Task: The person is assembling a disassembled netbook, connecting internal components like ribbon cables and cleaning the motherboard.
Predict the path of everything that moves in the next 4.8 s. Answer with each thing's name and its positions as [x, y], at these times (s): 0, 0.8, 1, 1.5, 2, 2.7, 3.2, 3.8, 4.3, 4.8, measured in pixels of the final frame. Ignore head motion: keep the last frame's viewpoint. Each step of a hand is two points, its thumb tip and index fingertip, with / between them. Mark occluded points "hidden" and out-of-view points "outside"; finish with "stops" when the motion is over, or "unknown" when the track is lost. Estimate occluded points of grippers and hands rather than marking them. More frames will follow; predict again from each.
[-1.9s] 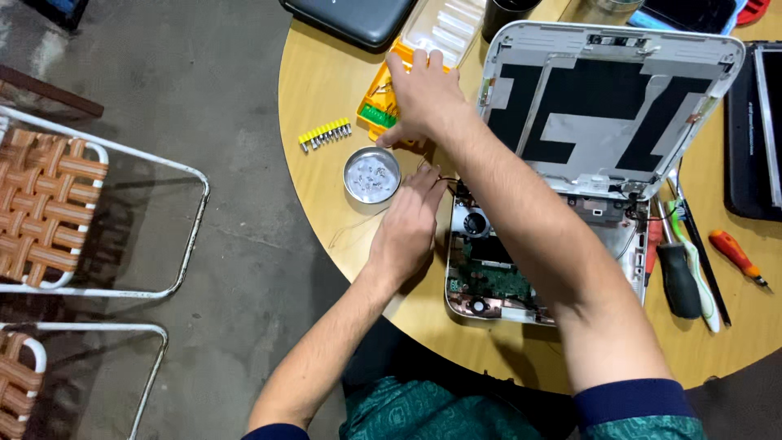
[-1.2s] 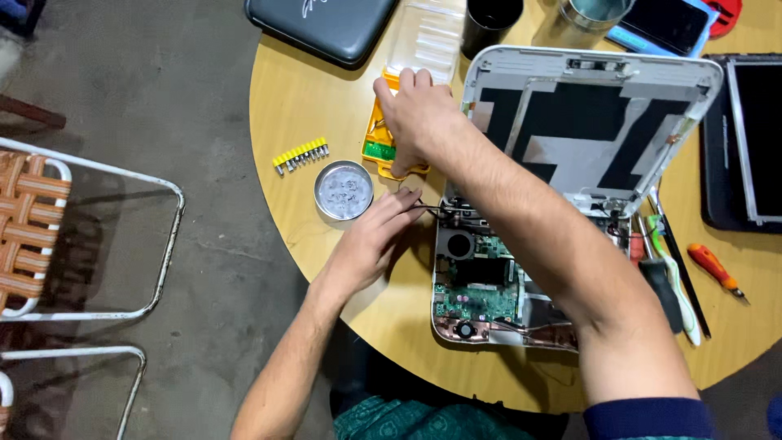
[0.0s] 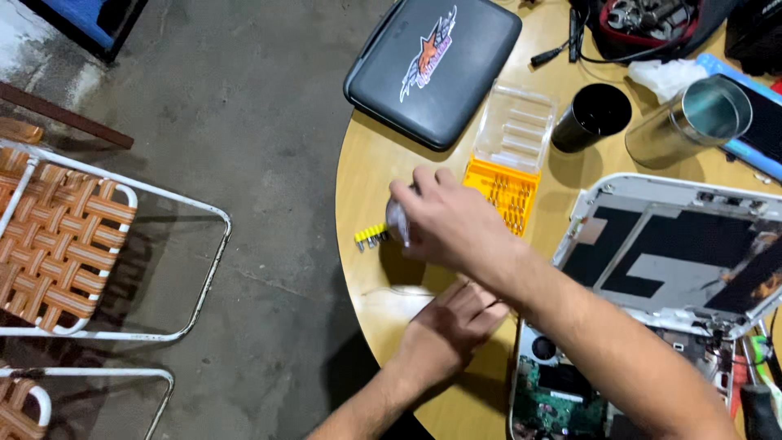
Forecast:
orange screwdriver bit case with clear lid: [502, 181] [490, 196] [494, 190] [482, 201] [475, 222] [465, 230] [478, 237] [474, 233] [474, 248] [474, 248]
round metal tin of screws: [398, 220] [406, 168] stops
black display cable with connector: hidden [498, 301] [500, 300] [503, 298] [507, 302] [504, 296] [515, 304] stops
left hand: [469, 339]/[508, 308] [479, 330]/[507, 301] [488, 327]/[493, 314] [484, 319]/[496, 302] [475, 320]/[491, 289] [456, 307]/[487, 303] [431, 308]/[434, 317] [436, 317]/[446, 302] [447, 313]/[443, 310] [446, 313]/[441, 309]
right hand: [408, 243]/[396, 190] [425, 229]/[442, 160] [472, 268]/[463, 192] [456, 276]/[445, 198] [450, 285]/[437, 204] [434, 294]/[426, 209] [463, 310]/[441, 234] [460, 317]/[446, 243] [572, 388]/[561, 378] [513, 347]/[517, 350]

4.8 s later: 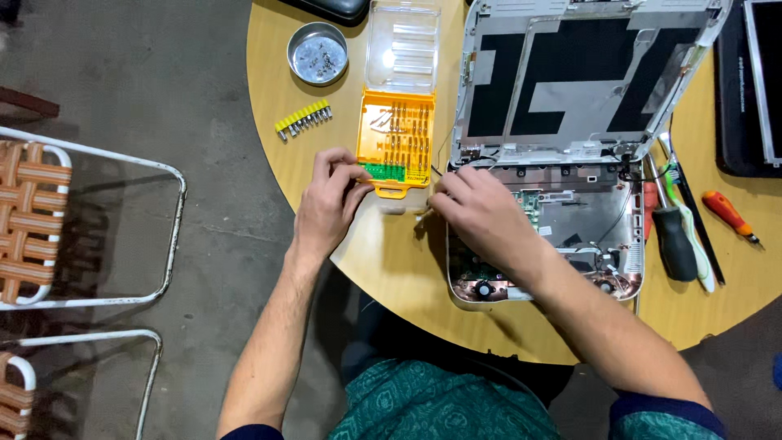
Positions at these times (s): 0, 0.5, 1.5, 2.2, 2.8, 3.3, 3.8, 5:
green and white toothbrush: [690, 232] [690, 232] [690, 232] [690, 232] [690, 232] [690, 232] [706, 255] [551, 280]
left hand: [370, 181]/[363, 178] [372, 187]/[364, 182] [389, 228]/[398, 224] [495, 199]/[496, 197] [577, 321]/[601, 294] [596, 329]/[619, 320] [599, 332]/[617, 321] [566, 342]/[578, 328]
right hand: [437, 204]/[440, 205] [427, 181]/[433, 183] [652, 270]/[665, 280] [617, 297]/[626, 294] [606, 320]/[610, 311] [745, 270]/[751, 269] [715, 291]/[724, 295] [581, 314]/[577, 287]

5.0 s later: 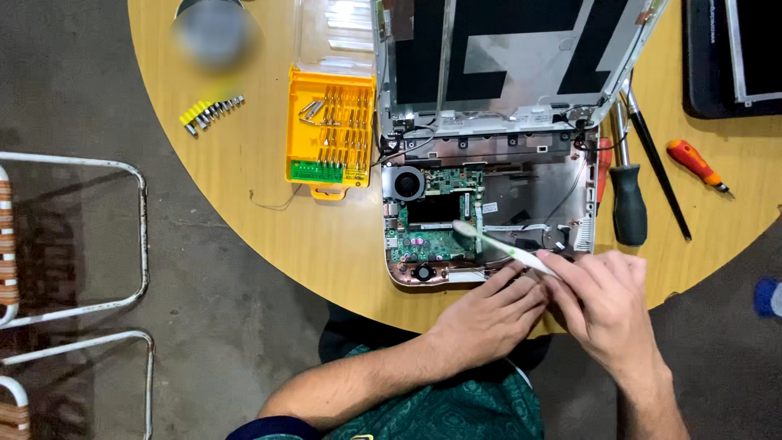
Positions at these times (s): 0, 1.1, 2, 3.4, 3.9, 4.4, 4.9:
green and white toothbrush: [511, 251] [495, 265] [567, 243] [614, 235] stops
left hand: [532, 315]/[544, 297] [536, 321]/[549, 303] [544, 316]/[566, 287] [462, 236]/[468, 220] [462, 235]/[469, 222] [458, 233]/[471, 209] [459, 228]/[473, 211]
right hand: [544, 283]/[537, 255] [539, 284]/[538, 265] [595, 277]/[594, 261] [489, 213]/[490, 210] stops

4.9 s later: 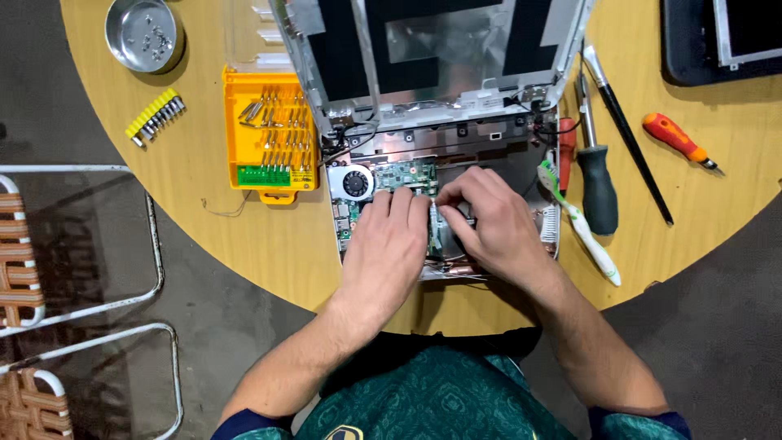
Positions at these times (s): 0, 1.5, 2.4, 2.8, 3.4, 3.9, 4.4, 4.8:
left hand: [410, 224]/[423, 205] [398, 214]/[403, 216] [396, 217]/[401, 219] [397, 215]/[404, 216] [397, 214]/[404, 217] [397, 215]/[404, 216] [403, 212]/[416, 207] [406, 211]/[417, 202]
right hand: [441, 207]/[444, 202] [440, 207]/[435, 205] [457, 207]/[454, 209] [435, 221]/[432, 223] [432, 214]/[436, 222] [450, 245]/[448, 234] [428, 225]/[448, 236] [434, 226]/[448, 245]

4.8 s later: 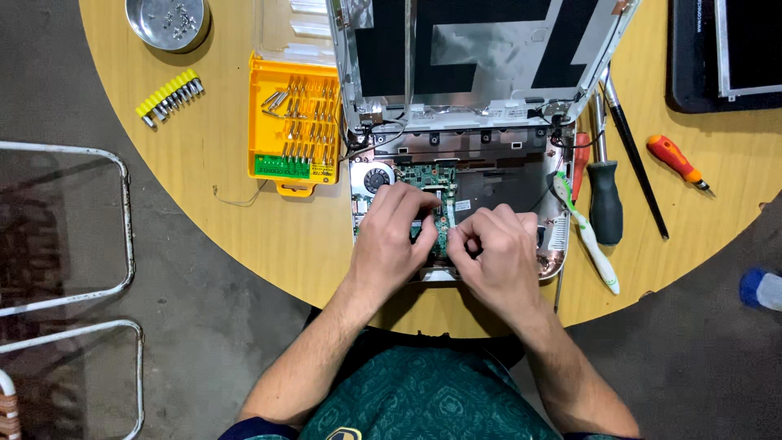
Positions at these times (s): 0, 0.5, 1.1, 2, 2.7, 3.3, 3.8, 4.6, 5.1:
white flat ribbon cable: [451, 214] [455, 217] [457, 235] [515, 290] [528, 314] [595, 298] [649, 219] [644, 244] [545, 229]
left hand: [426, 213]/[439, 204] [441, 214]/[441, 200] [437, 218]/[442, 202] [513, 279]/[511, 271] [485, 300]/[499, 310] [538, 336]/[532, 331] [548, 322]/[539, 323] [540, 330]/[528, 339] [541, 242]/[533, 225]
right hand: [451, 229]/[463, 248] [458, 228]/[475, 246] [458, 248]/[471, 266] [515, 303]/[518, 310] [551, 309]/[586, 323] [608, 310]/[619, 311] [659, 238]/[674, 235] [642, 245]/[647, 242] [587, 247]/[572, 246]

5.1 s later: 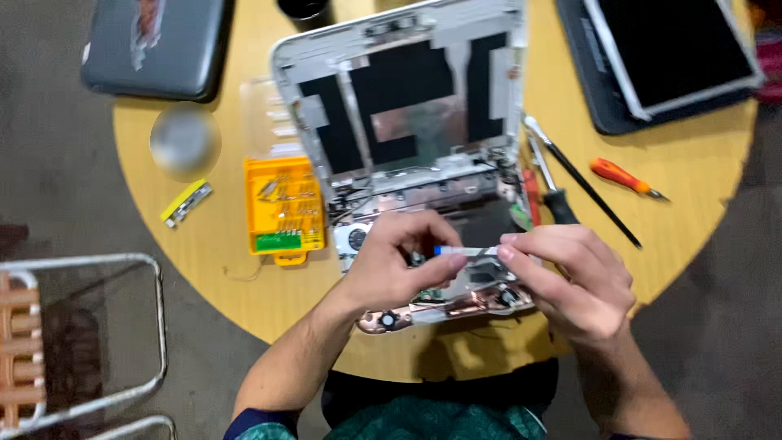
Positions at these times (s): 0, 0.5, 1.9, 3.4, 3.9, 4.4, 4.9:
white flat ribbon cable: [469, 251] [470, 234] [474, 243] hidden hidden hidden hidden
thin strip of tape: hidden hidden hidden [581, 230] [558, 224] stops
left hand: [467, 262]/[464, 250] [439, 230]/[441, 247] [437, 244]/[448, 243] [271, 181]/[299, 173] [391, 188]/[384, 208] [430, 243]/[431, 224] [417, 268]/[432, 234]
right hand: [503, 260]/[495, 261] [507, 224]/[496, 233] [507, 264]/[510, 265] [590, 241]/[599, 239] [427, 273]/[427, 261] [434, 263]/[444, 270] [426, 273]/[439, 267]

